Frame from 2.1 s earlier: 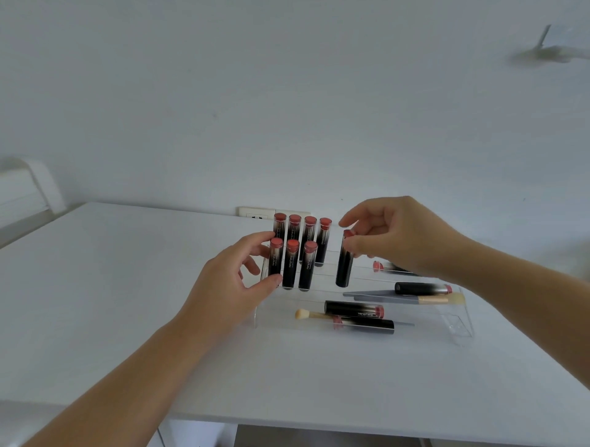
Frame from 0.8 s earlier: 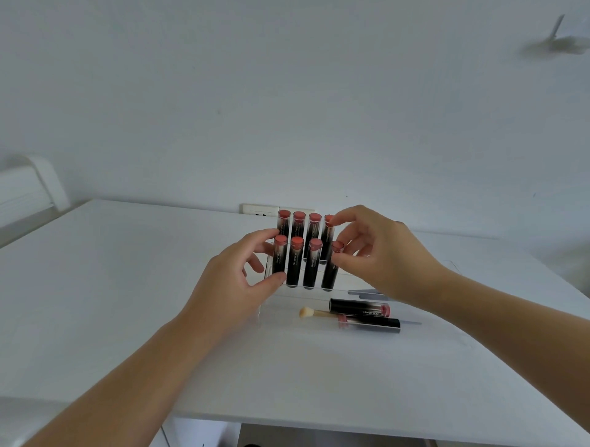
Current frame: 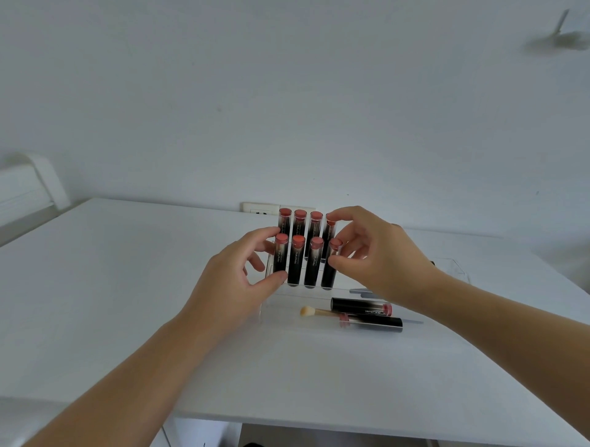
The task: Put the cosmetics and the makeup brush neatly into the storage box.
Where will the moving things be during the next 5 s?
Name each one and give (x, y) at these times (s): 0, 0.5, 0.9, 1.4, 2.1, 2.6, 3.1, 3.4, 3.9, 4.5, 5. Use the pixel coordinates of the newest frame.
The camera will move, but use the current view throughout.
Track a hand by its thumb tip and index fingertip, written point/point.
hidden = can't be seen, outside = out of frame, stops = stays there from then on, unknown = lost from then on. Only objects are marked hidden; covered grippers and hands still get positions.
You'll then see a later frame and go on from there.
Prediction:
black lip gloss tube with pink cap: (361, 307) (361, 307) (361, 307) (361, 307) (361, 307) (361, 307) (361, 307) (380, 309) hidden hidden hidden
left hand: (282, 274)/(281, 230) (282, 274)/(282, 232) (282, 275)/(285, 233) (283, 275)/(283, 233) (284, 274)/(286, 232) (283, 272)/(265, 242) (362, 308)/(365, 298) (382, 293)/(412, 294) (355, 288)/(380, 301) (338, 293)/(353, 307) (309, 292)/(318, 303)
right hand: (331, 255)/(324, 219) (328, 257)/(329, 192) (328, 259)/(326, 194) (328, 260)/(325, 195) (328, 261)/(325, 197) (394, 252)/(393, 246) (410, 277)/(411, 278) (403, 305)/(407, 313) (396, 312)/(401, 321) stops

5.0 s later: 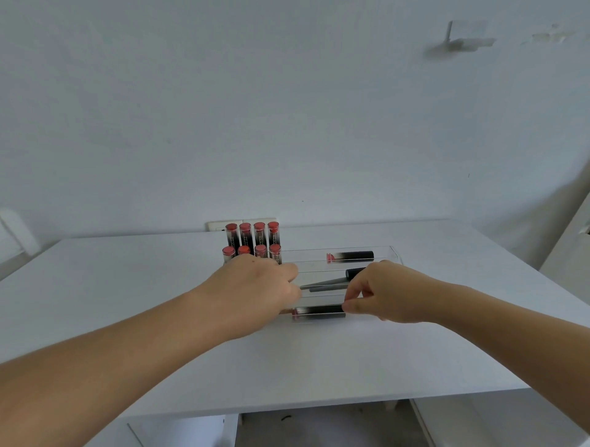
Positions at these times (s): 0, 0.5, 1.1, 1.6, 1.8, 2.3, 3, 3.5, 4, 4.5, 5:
black lip gloss tube with pink cap: hidden (244, 289) (238, 295) (236, 296) (233, 297) stops
black lip gloss tube with pink cap: (319, 312) (319, 312) (315, 311) (320, 309) (320, 308) (290, 293) (251, 293) (245, 297) (247, 295) (251, 296) (246, 296)
left hand: (261, 295)/(268, 302) (247, 280)/(258, 267) (236, 300)/(245, 275) (239, 306)/(236, 276) (240, 304)/(233, 274) (235, 307)/(235, 273) (235, 304)/(234, 271) (235, 305)/(234, 271) (234, 307)/(227, 273) stops
right hand: (339, 303)/(347, 308) (315, 294)/(302, 297) (306, 297)/(276, 305) (314, 297)/(306, 306) (316, 299)/(305, 306) (291, 280)/(272, 278) (257, 278)/(237, 275) (246, 288)/(237, 279) (250, 287)/(241, 280) (253, 286)/(245, 280) (248, 287)/(240, 280)

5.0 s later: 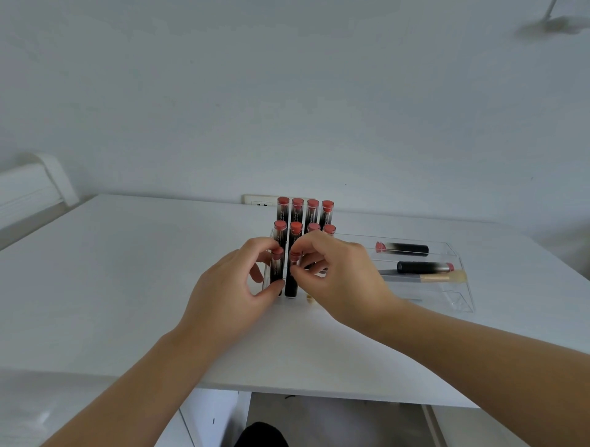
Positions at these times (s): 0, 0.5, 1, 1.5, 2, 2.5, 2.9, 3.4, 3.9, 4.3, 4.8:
black lip gloss tube with pink cap: (425, 267) (425, 267) (425, 267) (425, 267) (425, 267) (425, 267) (422, 269) (436, 256) (442, 263) (454, 274) (441, 253)
left hand: (280, 284)/(277, 248) (282, 287)/(278, 248) (279, 285)/(276, 248) (280, 284)/(279, 246) (283, 285)/(278, 241) (289, 279)/(265, 230) (300, 308)/(285, 240) (298, 306)/(284, 240) (302, 307)/(288, 240) (301, 308)/(289, 242) (303, 308)/(285, 239)
right hand: (298, 266)/(291, 257) (294, 270)/(287, 253) (296, 270)/(288, 255) (294, 269)/(287, 253) (295, 271)/(288, 254) (395, 261)/(385, 260) (405, 270)/(385, 270) (419, 261)/(415, 261) (438, 250)/(444, 247) (459, 278)/(441, 261) (441, 271)/(435, 263)

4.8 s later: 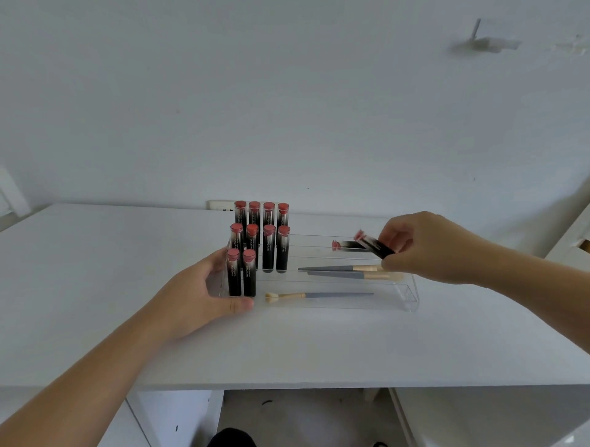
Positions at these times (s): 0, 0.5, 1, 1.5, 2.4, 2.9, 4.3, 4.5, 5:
black lip gloss tube with pink cap: (376, 246) (291, 284) (334, 279) (295, 262) (267, 275) stops
black lip gloss tube with coral cap: (353, 246) (353, 246) (353, 246) (353, 246) (353, 246) (353, 246) (357, 240) (365, 243) (382, 240)
slim gray-handled makeup brush: (320, 295) (312, 296) (335, 303) (323, 301) stops
right hand: (384, 264)/(379, 257) (292, 299)/(288, 288) (335, 292)/(333, 285) (291, 275)/(292, 255) (261, 275)/(271, 266) (259, 275)/(269, 263) (339, 242)/(323, 250) (353, 244)/(345, 252) (362, 234)/(370, 232)

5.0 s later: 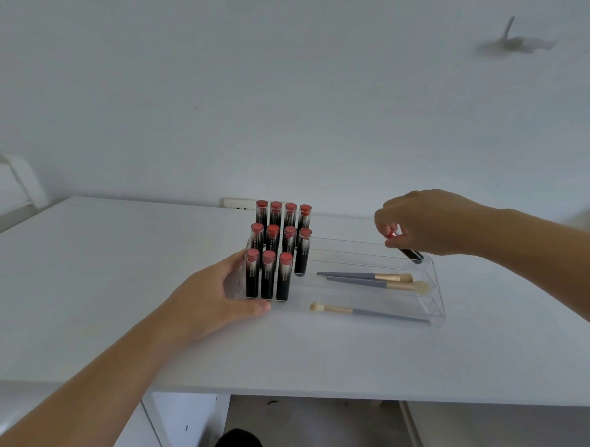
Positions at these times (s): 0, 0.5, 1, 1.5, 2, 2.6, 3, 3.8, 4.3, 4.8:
black lip gloss tube with coral cap: (406, 246) (359, 243) (313, 276) (306, 279) (303, 279) stops
right hand: (382, 239)/(392, 237) (369, 229)/(360, 212) (308, 263)/(316, 257) (297, 263)/(306, 261) (310, 276)/(295, 258) (292, 275)/(302, 258) (292, 274)/(305, 260) (296, 273)/(298, 255) (294, 276)/(294, 252) (328, 259)/(333, 249)

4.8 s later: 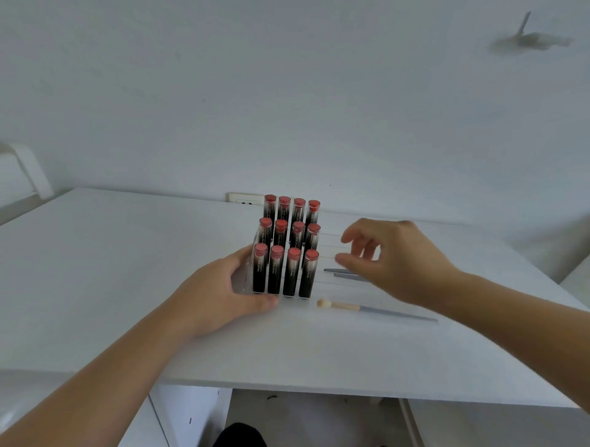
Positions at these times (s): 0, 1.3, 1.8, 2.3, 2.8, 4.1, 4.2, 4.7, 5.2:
gray makeup brush with gold ferrule: (348, 271) (348, 271) (379, 272) (376, 270) (358, 270) (388, 241) (385, 238) (382, 253) (382, 253)
right hand: (337, 255)/(341, 245) (391, 260)/(383, 267) (402, 270)/(402, 275) (415, 271)/(429, 279) (342, 263)/(340, 265) (377, 235)/(380, 242) (374, 232)/(376, 237) (384, 241)/(383, 249) (346, 300)/(339, 292)

